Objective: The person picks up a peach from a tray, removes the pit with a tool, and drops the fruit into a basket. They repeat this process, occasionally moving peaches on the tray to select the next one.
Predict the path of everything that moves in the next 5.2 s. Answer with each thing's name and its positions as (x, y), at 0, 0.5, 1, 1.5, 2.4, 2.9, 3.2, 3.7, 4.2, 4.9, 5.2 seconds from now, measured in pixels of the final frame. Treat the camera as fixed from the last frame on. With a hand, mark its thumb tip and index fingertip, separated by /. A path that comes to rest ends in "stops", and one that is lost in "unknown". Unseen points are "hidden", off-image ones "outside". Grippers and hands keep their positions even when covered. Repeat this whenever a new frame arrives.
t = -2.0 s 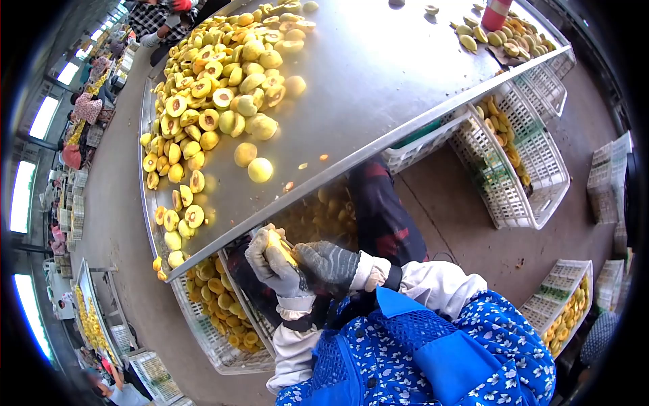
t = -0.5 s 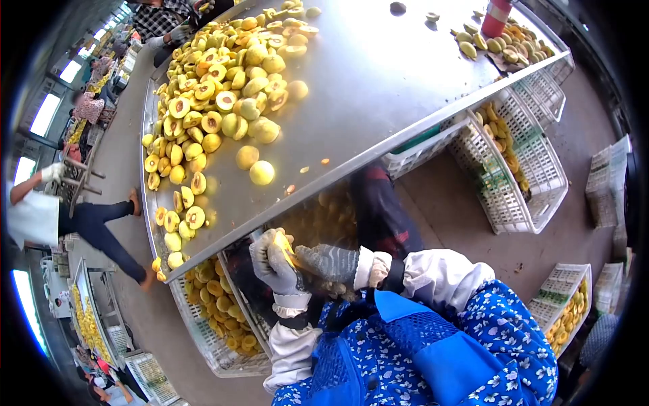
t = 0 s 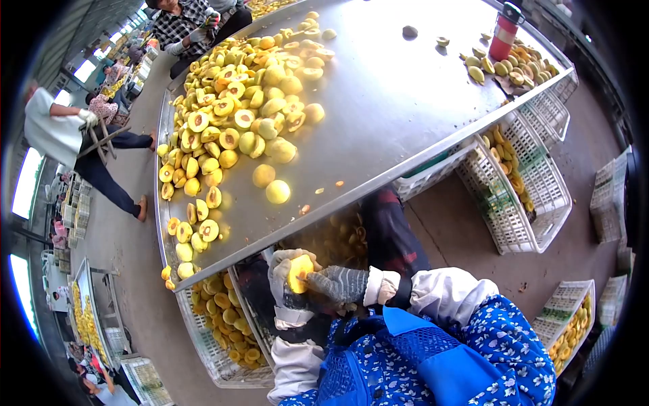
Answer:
yellow peach half: (299, 272) (310, 263) (324, 276) (328, 288) (262, 297) hidden hidden hidden hidden hidden hidden
small metal pitting tool: (310, 276) hidden hidden hidden (294, 299) hidden hidden hidden (323, 264) (324, 266) (293, 260)
yellow peach half: hidden hidden hidden hidden hidden hidden hidden hidden (236, 156) (234, 209) (234, 247)
yellow peach half: hidden hidden hidden hidden hidden hidden hidden (253, 162) (264, 193) stops
bunch of yellow peach halves: (249, 122) (249, 122) (249, 122) (249, 122) (249, 122) (249, 122) (240, 124) (277, 138) (285, 151) stops
left hand: (287, 263)/(301, 255) (289, 251)/(303, 253) (314, 267)/(323, 270) (317, 283)/(322, 282) (230, 300)/(250, 285) (182, 258)/(165, 254) (177, 120)/(165, 118) (246, 136)/(228, 129) (256, 176)/(248, 161) (237, 211)/(230, 197) (210, 249)/(233, 237)
right hand: (303, 277)/(309, 298) (319, 270)/(322, 293) (325, 286)/(338, 301) (322, 300)/(330, 312) (296, 310)/(288, 298) (324, 271)/(317, 255) (305, 252)/(303, 238) (305, 263)/(303, 251) (319, 263)/(317, 264) (321, 271)/(323, 272) (296, 272)/(300, 266)

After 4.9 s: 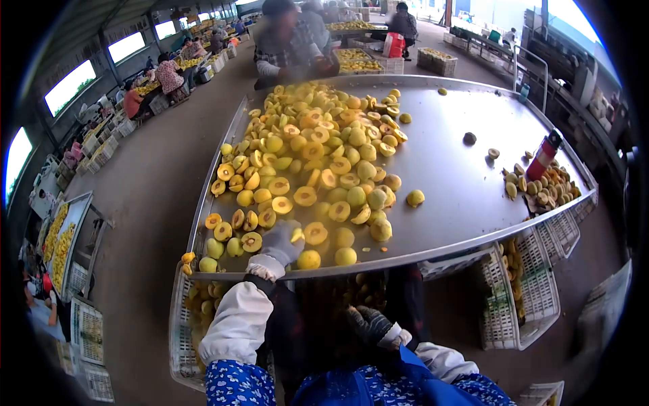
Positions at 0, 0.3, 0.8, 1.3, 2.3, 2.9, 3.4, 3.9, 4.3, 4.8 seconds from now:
small metal pitting tool: (352, 310) (342, 294) (331, 295) (328, 297) (336, 315) (349, 320) (341, 310) (349, 294) (331, 294) (333, 305)
yellow peach half: (296, 235) (290, 266) (322, 294) (323, 293) (331, 304) hidden hidden hidden hidden hidden
yellow peach half: (315, 233) (315, 233) (315, 233) (315, 233) (315, 233) (315, 233) (324, 235) (300, 262) (318, 289) (326, 302)
left hand: (299, 237)/(297, 224) (267, 259)/(293, 258) (296, 280)/(317, 277) (299, 285)/(316, 281) (311, 286)/(332, 292) (234, 315)/(234, 318) (325, 239)/(319, 221) (279, 250)/(311, 250) (301, 281)/(313, 276) (299, 284)/(327, 287)
right hand: (350, 312)/(347, 315) (342, 304)/(343, 301) (336, 309)/(339, 304) (333, 316)/(331, 296) (345, 312)/(340, 332) (354, 333)/(345, 318) (343, 313)/(340, 322) (353, 300)/(353, 302) (335, 301)/(345, 299) (335, 312)/(342, 310)

